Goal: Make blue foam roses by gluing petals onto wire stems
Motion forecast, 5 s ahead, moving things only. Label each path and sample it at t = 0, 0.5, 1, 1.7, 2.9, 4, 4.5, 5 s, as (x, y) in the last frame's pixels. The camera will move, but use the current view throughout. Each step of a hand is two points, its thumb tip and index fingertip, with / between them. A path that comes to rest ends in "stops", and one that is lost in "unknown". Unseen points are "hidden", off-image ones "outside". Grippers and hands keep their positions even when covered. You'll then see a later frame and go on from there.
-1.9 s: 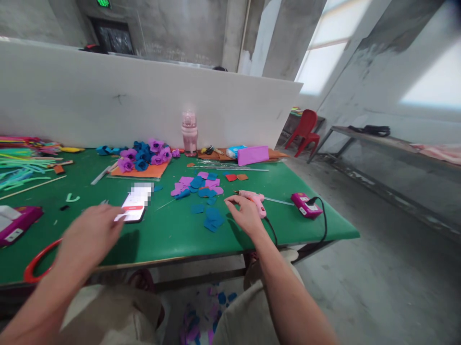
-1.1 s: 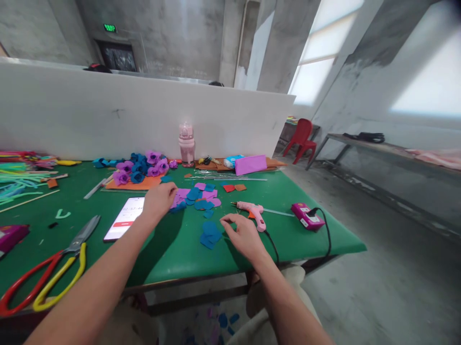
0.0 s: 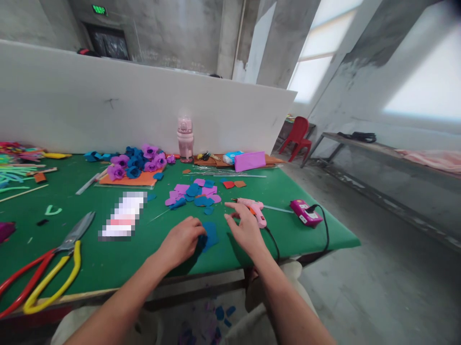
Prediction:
blue foam petal piece: hidden hidden hidden hidden hidden hidden (204, 224) (202, 234)
left hand: (195, 233)/(207, 236) (192, 218)/(206, 208) (195, 217)/(206, 213) (188, 212)/(192, 213) (198, 223)/(199, 223) (203, 226)/(204, 226) (199, 219)/(200, 222) (204, 229)/(202, 231)
right hand: (228, 216)/(224, 205) (209, 219)/(206, 211) (204, 225)/(204, 218) (222, 214)/(218, 211) (227, 212)/(219, 210) (225, 209)/(220, 210) (208, 222)/(207, 219) (206, 234)/(205, 235)

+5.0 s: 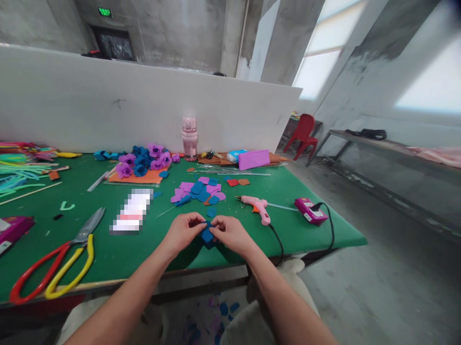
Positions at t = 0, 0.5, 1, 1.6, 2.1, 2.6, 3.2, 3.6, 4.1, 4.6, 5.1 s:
blue foam petal piece: (207, 230) (212, 225) (211, 217) (216, 201) (218, 201) (218, 198) (217, 203) stops
left hand: (209, 225)/(207, 227) (171, 208)/(171, 210) (177, 208)/(178, 211) (208, 217)/(204, 219) (212, 220)/(209, 221) (207, 217)/(207, 217) (209, 217)/(207, 219) (213, 222)/(211, 223) stops
right hand: (211, 229)/(210, 231) (218, 225)/(215, 228) (216, 218)/(216, 220) (217, 203)/(219, 205) (220, 203)/(221, 204) (221, 203)/(220, 202) (220, 204)/(219, 207) (219, 204)/(218, 206) (214, 210)/(213, 204) stops

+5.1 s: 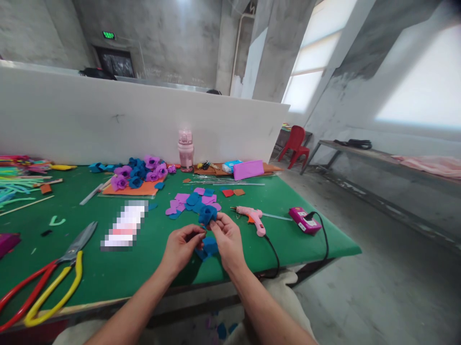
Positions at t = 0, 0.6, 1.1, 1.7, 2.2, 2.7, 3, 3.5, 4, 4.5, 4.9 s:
blue foam petal piece: (207, 216) (208, 217) (208, 218) (211, 217) (200, 225) (196, 224) (194, 223) (208, 216) (222, 209) (230, 208) (203, 230)
bunch of blue foam petals: (208, 247) (208, 247) (208, 247) (208, 247) (208, 247) (208, 247) (208, 247) (208, 247) (212, 242) (204, 216) (204, 214)
left hand: (205, 234)/(206, 236) (204, 234)/(204, 235) (206, 235)/(206, 237) (173, 227)/(175, 232) (202, 226)/(200, 233) (197, 223)/(191, 230) (196, 222)/(193, 227) (203, 235)/(204, 235) (204, 240)/(204, 246) (199, 217)/(202, 214) (209, 223)/(206, 224)
right hand: (209, 221)/(207, 217) (210, 224)/(206, 218) (210, 225)/(207, 218) (211, 221)/(212, 217) (200, 231)/(204, 228) (205, 230)/(206, 227) (206, 229)/(204, 224) (213, 220)/(214, 222) (225, 213)/(227, 216) (231, 212)/(232, 217) (207, 231)/(209, 234)

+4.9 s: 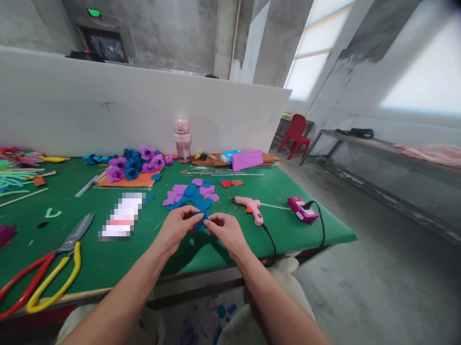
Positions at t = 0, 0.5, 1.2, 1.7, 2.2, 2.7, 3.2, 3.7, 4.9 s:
left hand: (205, 213)/(203, 215) (200, 213)/(199, 214) (199, 222)/(201, 224) (197, 222)/(201, 223) (197, 219)/(202, 217) (198, 218)/(201, 217) (198, 218)/(201, 218) (196, 217)/(199, 218) (199, 219)/(203, 220)

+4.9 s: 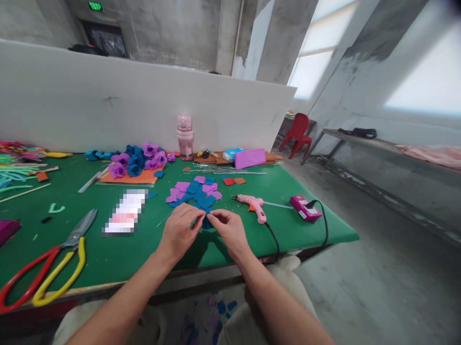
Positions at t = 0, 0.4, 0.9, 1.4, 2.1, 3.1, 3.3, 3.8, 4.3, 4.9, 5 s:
blue foam petal piece: (207, 222) (206, 223) (205, 224) (205, 226) (205, 225) (205, 230) stops
left hand: (203, 216)/(207, 217) (204, 218)/(207, 217) (201, 217)/(205, 219) (202, 217)/(204, 219) (201, 218)/(204, 220) stops
right hand: (208, 215)/(206, 217) (208, 216)/(206, 217) (208, 217)/(204, 219) (207, 218)/(204, 220) (206, 218)/(204, 219) (205, 224)/(205, 225) (205, 225)/(206, 226) (205, 223)/(207, 226) stops

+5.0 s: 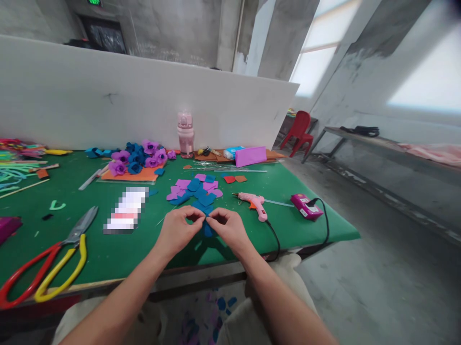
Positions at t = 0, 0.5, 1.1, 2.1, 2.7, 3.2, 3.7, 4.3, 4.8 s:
blue foam petal piece: (207, 227) (210, 225) (211, 223) (214, 220) (208, 206) (208, 221) (208, 216) (212, 230) (222, 208)
left hand: (203, 219)/(206, 221) (208, 213)/(207, 214) (208, 215)/(207, 215) (199, 208)/(197, 209) (206, 214)/(203, 203) (208, 213)/(204, 215) (208, 211)/(204, 211) (209, 221)/(212, 224) (215, 217)/(218, 217)
right hand: (208, 219)/(207, 223) (210, 215)/(211, 218) (216, 213)/(207, 206) (211, 213)/(212, 213) (215, 209)/(217, 211) (210, 217)/(213, 221) (241, 204)/(236, 216) (214, 236)/(213, 238) (222, 211)/(220, 219)

